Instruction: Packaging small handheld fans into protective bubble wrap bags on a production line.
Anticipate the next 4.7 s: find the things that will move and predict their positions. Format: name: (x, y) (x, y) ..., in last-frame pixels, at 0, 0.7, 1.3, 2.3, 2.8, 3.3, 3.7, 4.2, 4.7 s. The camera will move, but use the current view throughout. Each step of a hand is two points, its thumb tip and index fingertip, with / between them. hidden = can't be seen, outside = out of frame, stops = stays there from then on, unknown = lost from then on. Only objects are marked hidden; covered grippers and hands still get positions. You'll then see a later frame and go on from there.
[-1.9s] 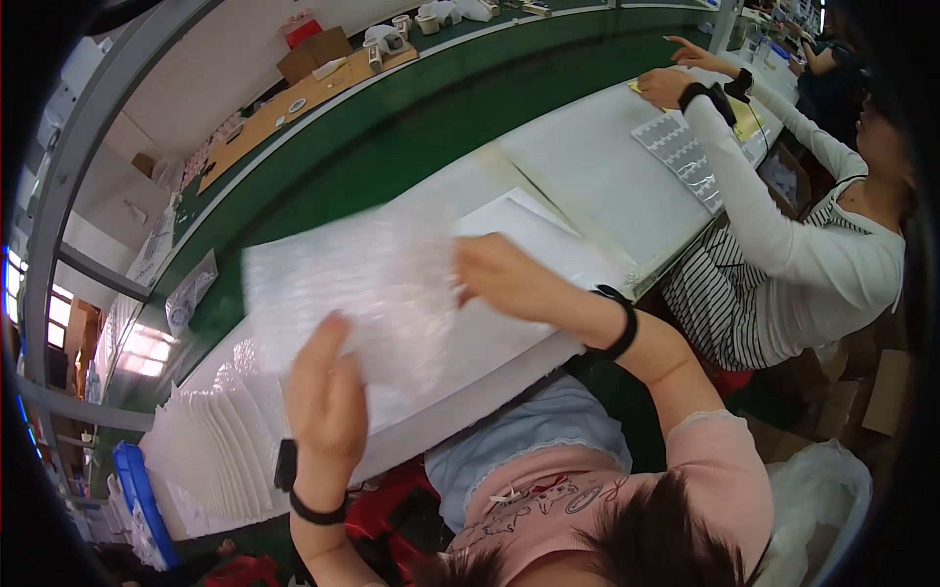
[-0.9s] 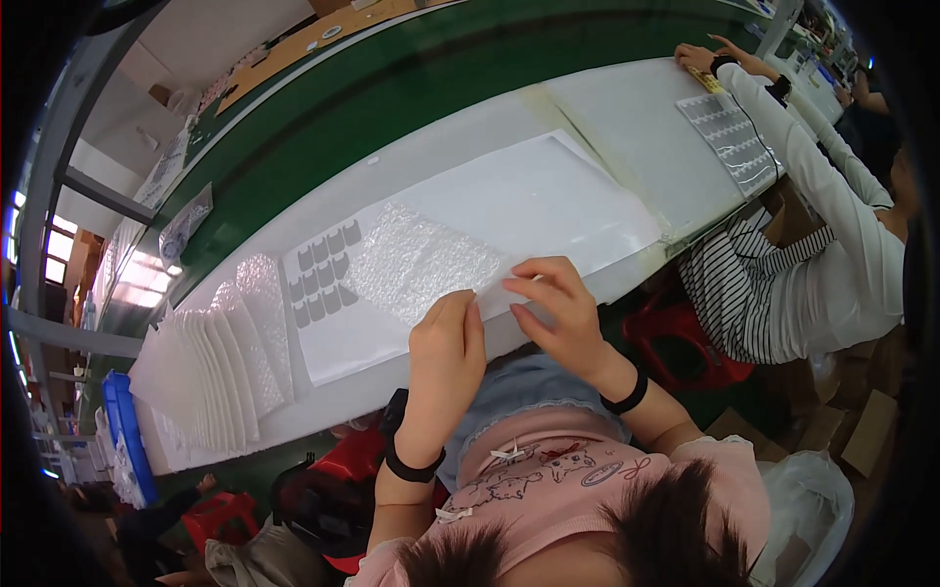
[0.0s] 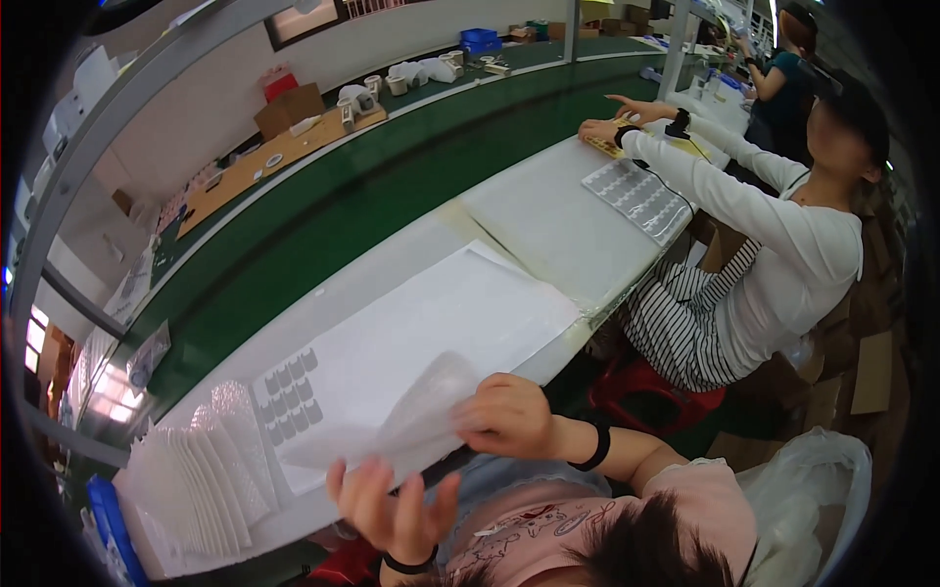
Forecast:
bubble wrap bag: (399, 423) (372, 418) (356, 415) (359, 415) (355, 416) (356, 415) (356, 415) (358, 415) (366, 412)
left hand: (420, 469)/(401, 466) (459, 430)/(408, 396) (452, 419)/(415, 392) (445, 419)/(411, 393) (443, 420)/(410, 395) unknown
right hand: (459, 440)/(459, 429) (434, 394)/(412, 399) (426, 401)/(406, 411) stops

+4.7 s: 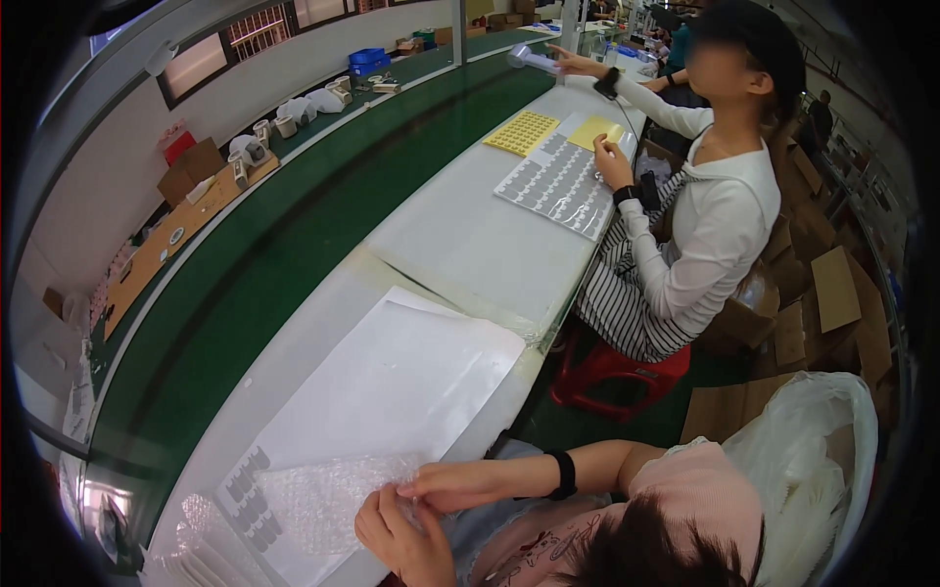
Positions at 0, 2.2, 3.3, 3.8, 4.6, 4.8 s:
bubble wrap bag: (338, 500) (317, 526) (315, 512) stops
left hand: (415, 506)/(384, 488) (385, 503)/(369, 488) (380, 506)/(367, 497) unknown
right hand: (401, 492)/(387, 510) (410, 455)/(422, 451) (414, 454)/(416, 452) (448, 427)/(453, 412) (499, 577)/(476, 571) (460, 483)/(452, 475)

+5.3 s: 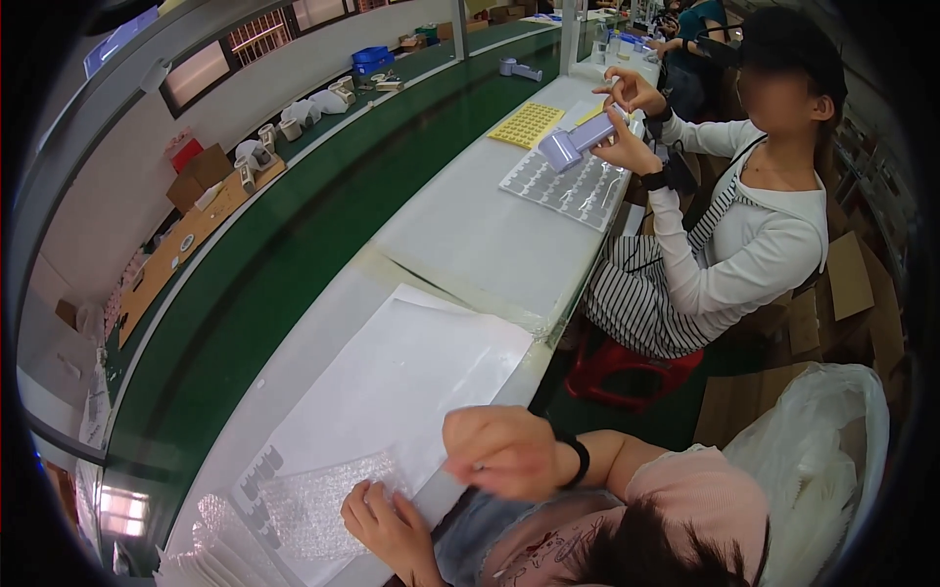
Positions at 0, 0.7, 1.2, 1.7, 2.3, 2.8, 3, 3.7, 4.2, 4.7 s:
bubble wrap bag: (329, 505) (328, 507) (328, 506) (328, 504) (316, 516) (316, 502) (314, 507) (308, 506) (308, 499) (333, 509)
lavender handheld fan: (576, 141) (576, 141) (576, 141) (576, 141) (576, 141) (466, 236) (455, 253) (368, 499) (362, 506) (343, 528)
left hand: (395, 501)/(380, 490) (395, 500)/(380, 489) (398, 502)/(382, 491) (395, 500)/(380, 489) (365, 519)/(346, 508) (369, 516)/(353, 508) (366, 511)/(353, 508) (343, 500)/(343, 502) (403, 494)/(367, 467) (406, 494)/(345, 467)
right hand: (513, 533)/(499, 534) (497, 519)/(496, 519) (446, 461)/(465, 451) (443, 462)/(461, 454) (479, 456)/(479, 456) (500, 252)/(485, 220) (489, 270)/(477, 236) (430, 480)/(404, 450) (423, 479)/(386, 442) (414, 541)/(362, 447)

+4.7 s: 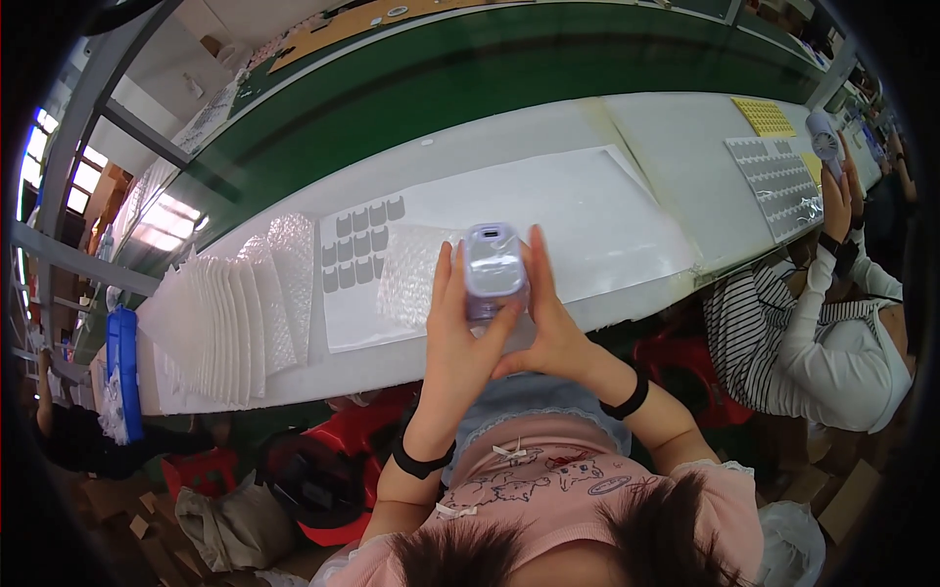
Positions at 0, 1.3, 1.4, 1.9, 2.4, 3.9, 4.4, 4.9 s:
bubble wrap bag: (433, 279) (531, 399) (524, 405) (553, 402) (580, 435) (546, 342) (547, 364) (544, 298)
lavender handheld fan: (495, 274) (586, 370) (581, 374) (594, 371) (609, 375) (541, 335) (532, 397) (551, 301)
left hand: (506, 309)/(471, 250) (515, 427)/(494, 310) (513, 436)/(500, 317) (526, 441)/(503, 320) (477, 418)/(485, 377) (541, 359)/(419, 313) (535, 384)/(510, 342) (548, 290)/(524, 185)
right hand: (489, 352)/(508, 239) (530, 418)/(514, 277) (533, 412)/(522, 270) (547, 419)/(584, 310) (582, 422)/(566, 303) (535, 339)/(517, 292) (532, 324)/(523, 317) (538, 187)/(515, 204)

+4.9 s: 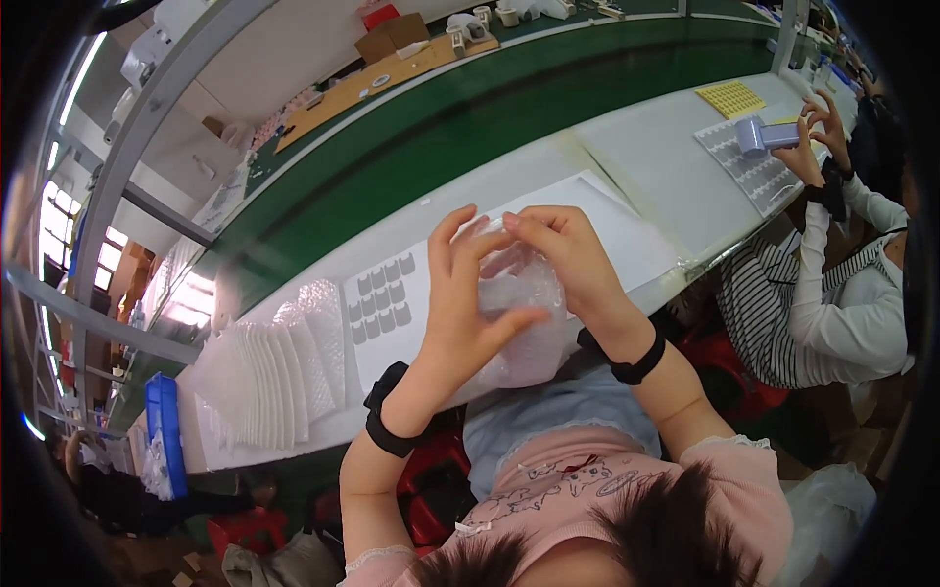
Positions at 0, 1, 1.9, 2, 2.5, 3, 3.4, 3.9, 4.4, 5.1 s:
bubble wrap bag: (521, 316) (359, 158) (371, 158) stops
lavender handheld fan: (521, 316) (358, 161) (368, 160) stops
bubble wrap bag: hidden hidden (307, 320) (318, 306) (476, 320) (427, 312) stops
lavender handheld fan: (765, 136) (765, 136) (765, 136) (765, 136) (635, 139) (621, 172) (553, 232) (561, 235) (561, 235) (550, 295)
left hand: (538, 311)/(493, 227) (398, 142)/(409, 109) (335, 351)/(329, 349) (337, 341)/(332, 337) (469, 353)/(474, 326) (516, 338)/(496, 297) (484, 335)/(477, 317) (472, 325)/(471, 308) (473, 328)/(465, 318) (481, 317)/(474, 318)
right hand: (510, 225)/(495, 243) (569, 349)/(560, 340) (579, 330)/(566, 321) (582, 327)/(569, 319) (660, 165)/(669, 129) (641, 189)/(634, 198) (591, 258)/(588, 221) (520, 342)/(499, 332) (525, 329)/(503, 319) (580, 331)/(576, 276)

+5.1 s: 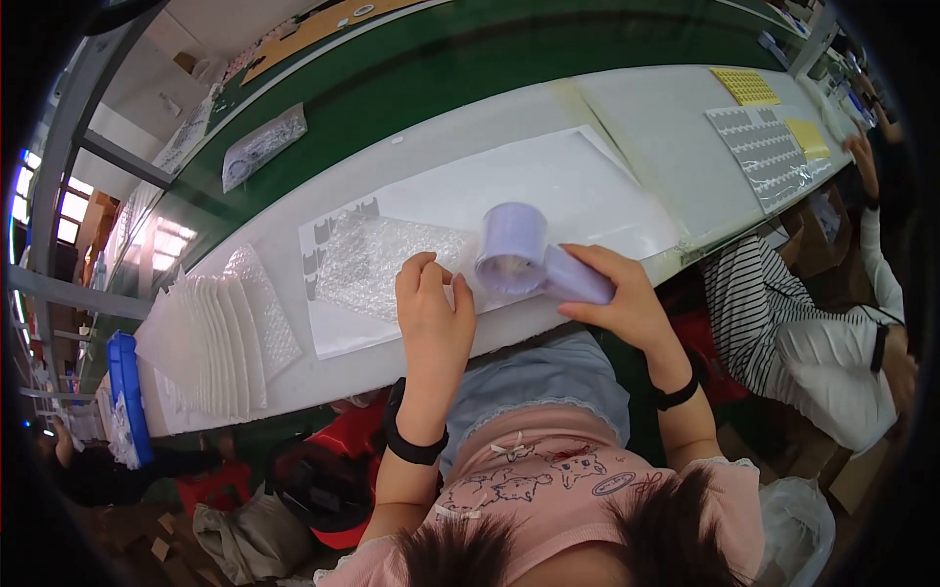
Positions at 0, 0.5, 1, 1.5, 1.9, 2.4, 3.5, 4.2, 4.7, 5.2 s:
bubble wrap bag: (394, 264) (389, 264) (383, 283) (400, 315) (407, 305) (411, 287) (425, 319) (328, 114) (335, 94) (312, 104)
lavender handheld fan: (538, 263) (511, 281) (496, 287) (437, 259) (433, 264) (471, 246) (456, 304) (336, 113) (339, 95) (312, 104)
left hand: (455, 278)/(447, 279) (443, 271)/(436, 273) (442, 282)/(437, 276) (475, 289)/(431, 238) (470, 282)/(422, 232) (471, 281)/(425, 227) (433, 291)/(443, 280) (335, 137)/(350, 77) (340, 114)/(341, 74) (296, 316)/(285, 316)
right hand: (565, 306)/(567, 244) (542, 325)/(538, 265) (533, 324)/(525, 267) (527, 263)/(526, 246) (491, 256)/(497, 264) (487, 265)/(493, 242) (495, 330)/(492, 262) (537, 281)/(527, 254) (548, 275)/(538, 265) (540, 275)/(530, 265)

